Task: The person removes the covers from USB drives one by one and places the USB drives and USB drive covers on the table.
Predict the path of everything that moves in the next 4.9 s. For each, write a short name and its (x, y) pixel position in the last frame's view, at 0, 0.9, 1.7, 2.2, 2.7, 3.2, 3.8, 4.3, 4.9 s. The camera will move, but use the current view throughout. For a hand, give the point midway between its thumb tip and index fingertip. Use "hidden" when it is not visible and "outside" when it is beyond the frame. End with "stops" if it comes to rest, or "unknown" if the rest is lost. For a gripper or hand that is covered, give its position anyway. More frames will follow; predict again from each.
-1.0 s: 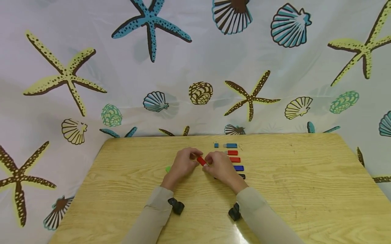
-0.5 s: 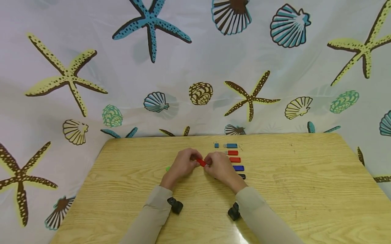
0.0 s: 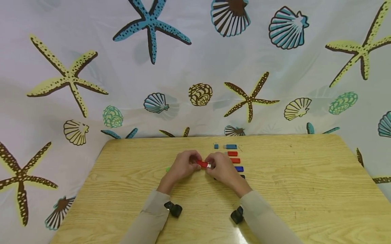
red USB drive: (203, 164) (213, 170) (222, 177) (222, 174) (224, 175) (226, 177) (231, 179) (231, 181) (231, 183)
clear USB cover: (209, 165) (217, 166) (219, 167) (220, 167) (218, 171) (220, 176) (222, 179) (222, 180) (223, 183)
left hand: (191, 160) (198, 167) (208, 169) (208, 166) (207, 165) (209, 169) (211, 173) (212, 174) (212, 178)
right hand: (195, 161) (205, 162) (210, 164) (211, 166) (212, 167) (215, 170) (216, 174) (217, 175) (217, 178)

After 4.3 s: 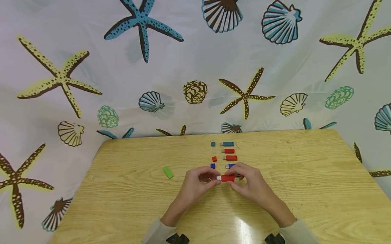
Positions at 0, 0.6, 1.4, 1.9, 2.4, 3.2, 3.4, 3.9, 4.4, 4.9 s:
red USB drive: (227, 178) (228, 181) (229, 186) (236, 180) (239, 177) (240, 178) (239, 179) (236, 181) stops
clear USB cover: (219, 178) (219, 181) (219, 187) (208, 179) (212, 179) (214, 180) stops
left hand: (208, 172) (208, 176) (208, 180) (197, 173) (201, 173) (204, 175) stops
right hand: (213, 173) (213, 176) (214, 181) (222, 175) (224, 173) (225, 173) (223, 174) (220, 176) stops

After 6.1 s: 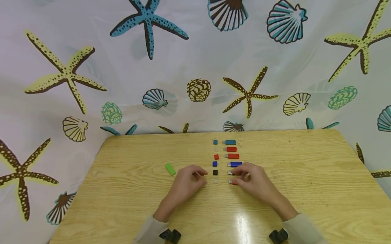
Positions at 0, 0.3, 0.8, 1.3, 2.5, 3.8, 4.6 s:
green USB drive: (170, 168) (170, 168) (170, 168) (170, 168) (170, 168) (170, 171) (177, 172)
green USB cover: (173, 173) (173, 173) (173, 173) (173, 173) (173, 173) (176, 173) (181, 168)
left hand: (196, 172) (190, 171) (179, 165) (169, 161) (160, 161) (162, 165) (168, 166)
right hand: (218, 172) (212, 169) (197, 168) (185, 165) (168, 164) (168, 167) (174, 162)

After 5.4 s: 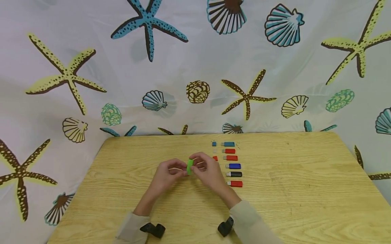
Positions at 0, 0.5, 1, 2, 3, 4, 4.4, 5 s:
green USB drive: (189, 169) (193, 171) (198, 172) (209, 176) (221, 186) (228, 195) (235, 192) (239, 193)
green USB cover: (191, 162) (193, 163) (196, 165) (203, 174) (212, 186) (214, 194) (209, 191) (214, 193)
left hand: (178, 164) (182, 162) (185, 161) (194, 169) (202, 180) (202, 187) (200, 184) (204, 187)
right hand: (181, 159) (184, 159) (188, 161) (199, 168) (206, 181) (215, 189) (221, 186) (225, 187)

